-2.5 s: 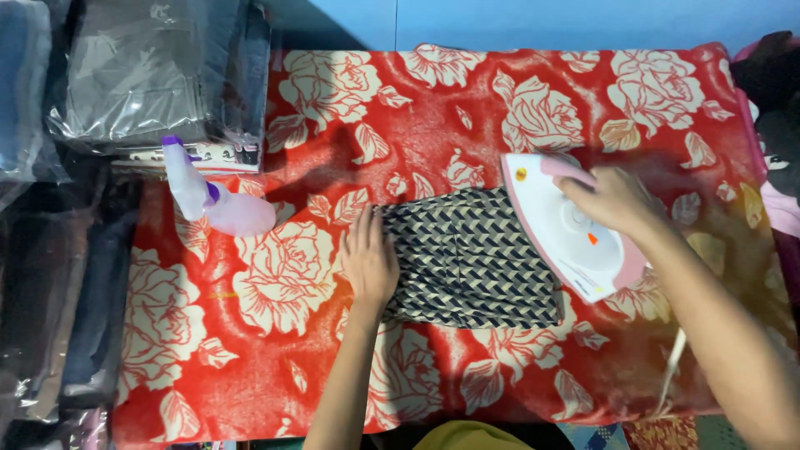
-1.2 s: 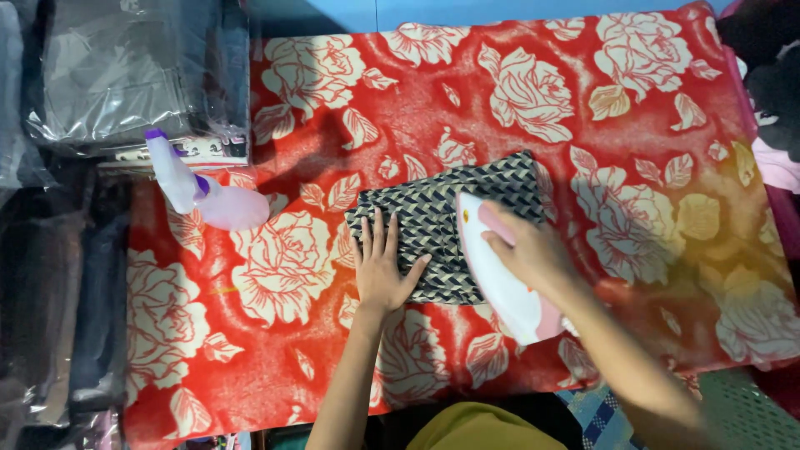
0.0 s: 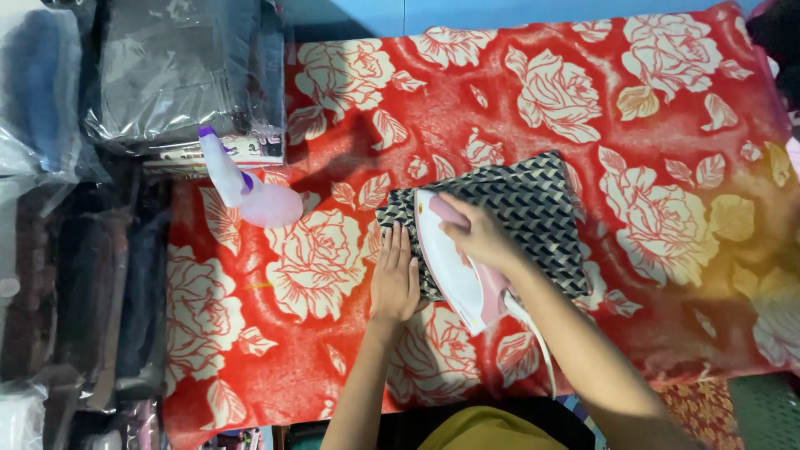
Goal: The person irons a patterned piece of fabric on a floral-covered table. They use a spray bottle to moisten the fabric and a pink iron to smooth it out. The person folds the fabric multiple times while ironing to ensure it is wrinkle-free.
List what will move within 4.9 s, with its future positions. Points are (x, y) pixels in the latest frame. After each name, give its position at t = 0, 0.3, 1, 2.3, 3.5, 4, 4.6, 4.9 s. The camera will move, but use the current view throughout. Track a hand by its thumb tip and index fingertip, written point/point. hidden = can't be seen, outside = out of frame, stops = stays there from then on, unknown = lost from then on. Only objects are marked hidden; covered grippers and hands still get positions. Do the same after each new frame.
pink and white iron: (460, 260) (456, 241) (493, 255) (546, 205) (605, 271) (579, 217) (621, 291) (666, 298)
left hand: (416, 259)/(408, 227) (417, 257)/(407, 226) (424, 260)/(405, 226) (434, 232)/(413, 198) (402, 228)/(378, 228) (403, 227)/(381, 238) (401, 225)/(379, 234) (406, 225)/(396, 219)
right hand: (445, 225)/(442, 196) (440, 207)/(438, 182) (465, 223)/(467, 195) (527, 162)/(530, 140) (608, 230)/(615, 211) (571, 168)/(573, 149) (623, 246)/(631, 228) (676, 252)/(678, 236)

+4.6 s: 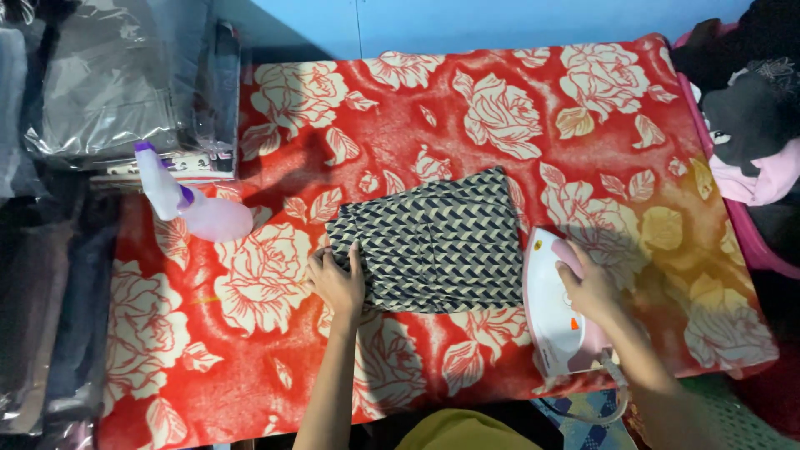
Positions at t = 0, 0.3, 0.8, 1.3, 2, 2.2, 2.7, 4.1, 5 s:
pink and white iron: (565, 305) (604, 310) (596, 309) (601, 312) (488, 249) (416, 264) (405, 252) (501, 202) (523, 197)
black and cream patterned fabric: (429, 245) (436, 248) (509, 109) (451, 218) stops
left hand: (355, 246)/(334, 255) (358, 246)/(351, 241) (483, 122)/(514, 81) (385, 309)/(389, 276) (344, 270)/(373, 280) (341, 274)/(375, 282) (351, 272)/(386, 266) (425, 249)/(392, 222) (436, 243)/(402, 215)
right hand: (564, 263)/(571, 245) (609, 267)/(612, 252) (599, 265)/(605, 250) (608, 269)/(628, 264) (494, 243)/(496, 207) (402, 249)/(407, 218) (402, 238)/(406, 215) (500, 184)/(505, 168) (524, 175)/(527, 157)

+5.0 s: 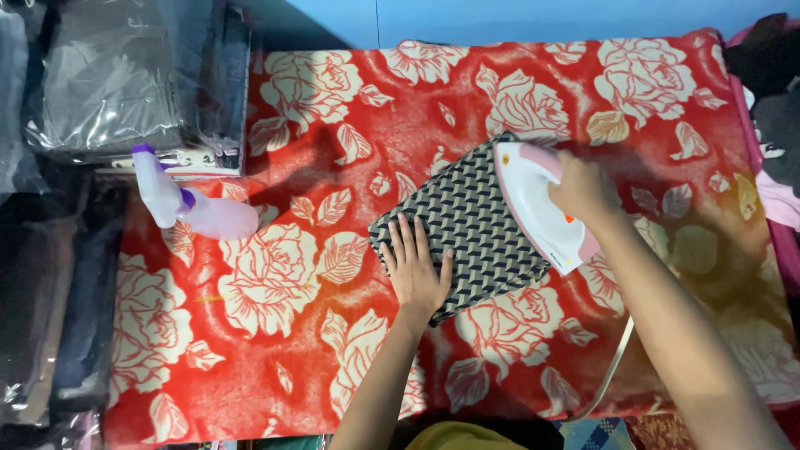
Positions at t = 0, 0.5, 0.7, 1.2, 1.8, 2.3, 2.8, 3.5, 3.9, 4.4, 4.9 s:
pink and white iron: (548, 205) (571, 246) (579, 230) (529, 237) (520, 226) (448, 233) (524, 188) (525, 239) (415, 250) (466, 234) (564, 226)
left hand: (451, 252)/(417, 219) (452, 254)/(417, 219) (452, 254)/(417, 220) (450, 253)/(415, 220) (428, 252)/(396, 225) (420, 254)/(396, 226) (428, 254)/(400, 224) (366, 272)/(353, 254) (334, 276)/(358, 249) (421, 255)/(394, 226) (423, 260)/(394, 229)
right hand: (551, 182)/(557, 162) (583, 231)/(591, 208) (589, 215)/(597, 197) (533, 226)/(541, 203) (525, 211)/(527, 189) (448, 214)/(450, 189) (522, 164)/(531, 149) (517, 227)/(532, 213) (410, 233)/(419, 207) (464, 214)/(469, 194) (568, 203)/(582, 191)

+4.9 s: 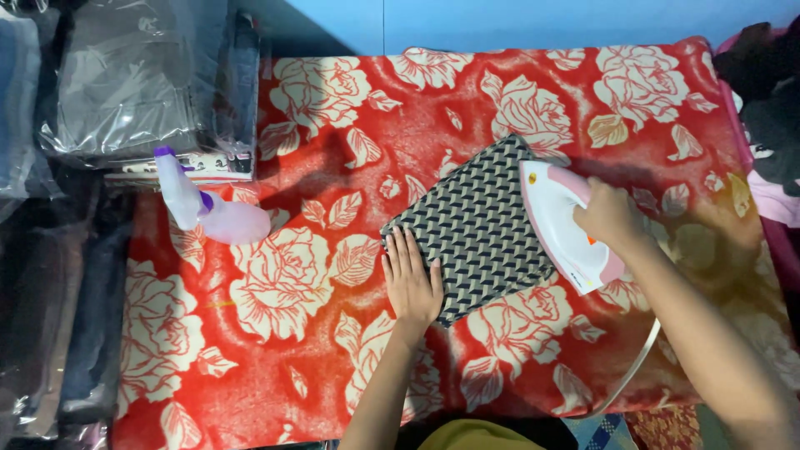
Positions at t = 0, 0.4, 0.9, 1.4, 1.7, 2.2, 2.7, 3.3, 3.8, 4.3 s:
pink and white iron: (571, 225) (640, 273) (648, 291) (648, 291) hidden hidden hidden hidden hidden hidden
black and cream patterned fabric: (482, 230) (482, 230) (485, 237) (366, 332) (161, 444) (145, 369) (164, 354) (178, 328) (204, 308) (204, 308)
pink spray bottle with purple nozzle: (214, 209) (214, 209) (214, 209) (214, 209) (214, 209) (219, 190) (321, 168) (332, 165) stops
left hand: (438, 260)/(408, 230) (425, 264)/(393, 266) (422, 257)/(408, 255) (304, 378)/(292, 343) outside (160, 446)/outside outside (166, 426)/(164, 419) (185, 366)/(135, 349) (219, 365)/(160, 355)
right hand: (575, 202)/(587, 190) (650, 259)/(669, 245) (546, 287)/(553, 281) (452, 295)/(459, 277) (254, 363)/(262, 307) (196, 215)/(223, 195) (294, 192)/(339, 176) (170, 223)/(203, 217) (179, 320)/(156, 291) (308, 311)/(300, 282)

